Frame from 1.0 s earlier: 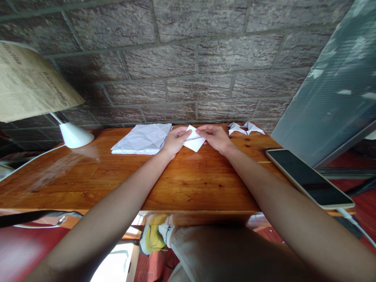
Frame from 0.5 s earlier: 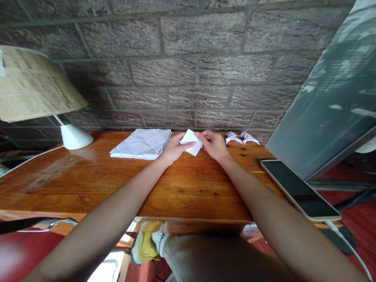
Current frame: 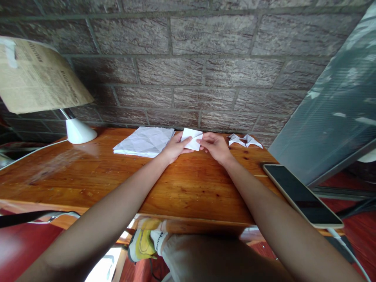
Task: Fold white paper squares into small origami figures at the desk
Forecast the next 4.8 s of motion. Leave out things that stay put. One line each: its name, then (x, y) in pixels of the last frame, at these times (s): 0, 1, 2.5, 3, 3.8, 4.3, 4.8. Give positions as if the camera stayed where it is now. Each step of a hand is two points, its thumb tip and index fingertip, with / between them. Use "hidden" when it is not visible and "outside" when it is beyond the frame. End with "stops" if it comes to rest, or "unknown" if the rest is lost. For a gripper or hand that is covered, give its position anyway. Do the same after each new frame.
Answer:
right hand: (195, 141)/(199, 138) (196, 140)/(195, 138) (191, 142)/(193, 139) (194, 137)/(194, 136) (193, 140)/(192, 137) (194, 139)/(200, 137) (194, 137)/(199, 137)

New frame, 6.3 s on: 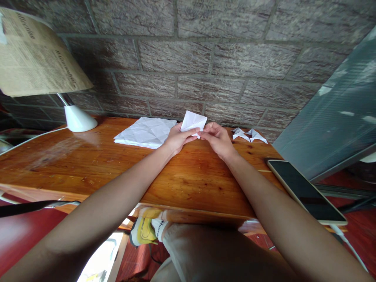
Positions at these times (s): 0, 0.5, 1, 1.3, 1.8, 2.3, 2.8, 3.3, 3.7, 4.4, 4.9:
partly folded white origami paper: (194, 123) (193, 124) (195, 125) (191, 124) (192, 128) (201, 140) (198, 135) (196, 134) (196, 135) (205, 141) (203, 140)
left hand: (202, 128)/(195, 124) (198, 124)/(194, 123) (202, 130)/(197, 126) (199, 128)/(193, 125) (201, 132)/(191, 116) (203, 134)/(199, 128) (201, 130)/(195, 127) (198, 129)/(192, 123) (200, 131)/(193, 122) (207, 132)/(206, 128) (204, 130)/(203, 129)
right hand: (197, 133)/(206, 131) (198, 129)/(199, 129) (200, 127)/(201, 132) (195, 133)/(197, 132) (202, 131)/(200, 129) (206, 127)/(205, 124) (205, 141)/(200, 130) (202, 141)/(198, 129) (201, 138)/(199, 135) (204, 129)/(205, 127) (203, 128)/(202, 127)

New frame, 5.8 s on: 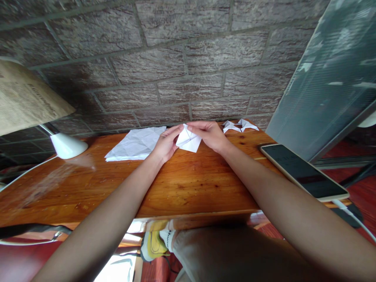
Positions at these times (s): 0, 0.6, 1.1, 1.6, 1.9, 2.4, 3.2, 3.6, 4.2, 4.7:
right hand: (187, 128)/(184, 124) (185, 130)/(181, 128) (186, 131)/(190, 132) (186, 131)/(192, 132) (185, 137)/(186, 136) (185, 136)/(184, 137) (185, 133)/(183, 135) (185, 133)/(183, 135) (187, 130)/(188, 136) (184, 137)/(185, 139)

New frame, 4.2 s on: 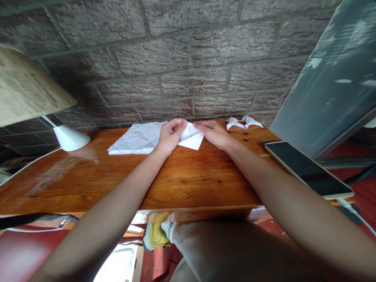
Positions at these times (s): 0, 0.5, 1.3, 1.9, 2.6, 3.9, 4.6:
left hand: (190, 122)/(187, 123) (190, 124)/(188, 124) (191, 135)/(190, 120) (193, 131)/(190, 119) stops
right hand: (191, 124)/(191, 132) (187, 132)/(189, 135) (190, 129)/(188, 127) (190, 126)/(188, 119) (189, 125)/(189, 121) (189, 123)/(191, 126) (189, 124)/(191, 124)

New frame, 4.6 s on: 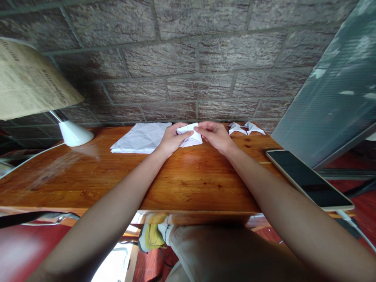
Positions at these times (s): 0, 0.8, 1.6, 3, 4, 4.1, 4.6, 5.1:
partly folded white origami paper: (190, 135) (188, 124) (187, 124) (188, 125) (187, 123) (187, 123) (188, 128) (189, 131)
left hand: (196, 132)/(191, 129) (191, 123)/(185, 119) (192, 128)/(188, 126) (191, 129)/(187, 129) (191, 128)/(188, 125) (192, 128)/(189, 126) (195, 133)/(191, 131) (194, 127)/(191, 126)

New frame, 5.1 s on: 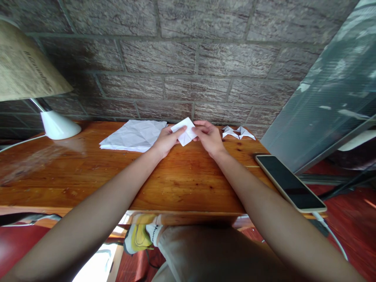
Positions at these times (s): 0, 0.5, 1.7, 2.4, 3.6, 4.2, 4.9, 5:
partly folded white origami paper: (184, 132) (181, 132) (188, 136) (187, 133) (189, 135) (188, 137) stops
right hand: (190, 127)/(192, 124) (188, 134)/(186, 129) (190, 126)/(195, 125) (193, 124)/(193, 123) (192, 126)/(192, 124) (190, 127)/(189, 126) stops

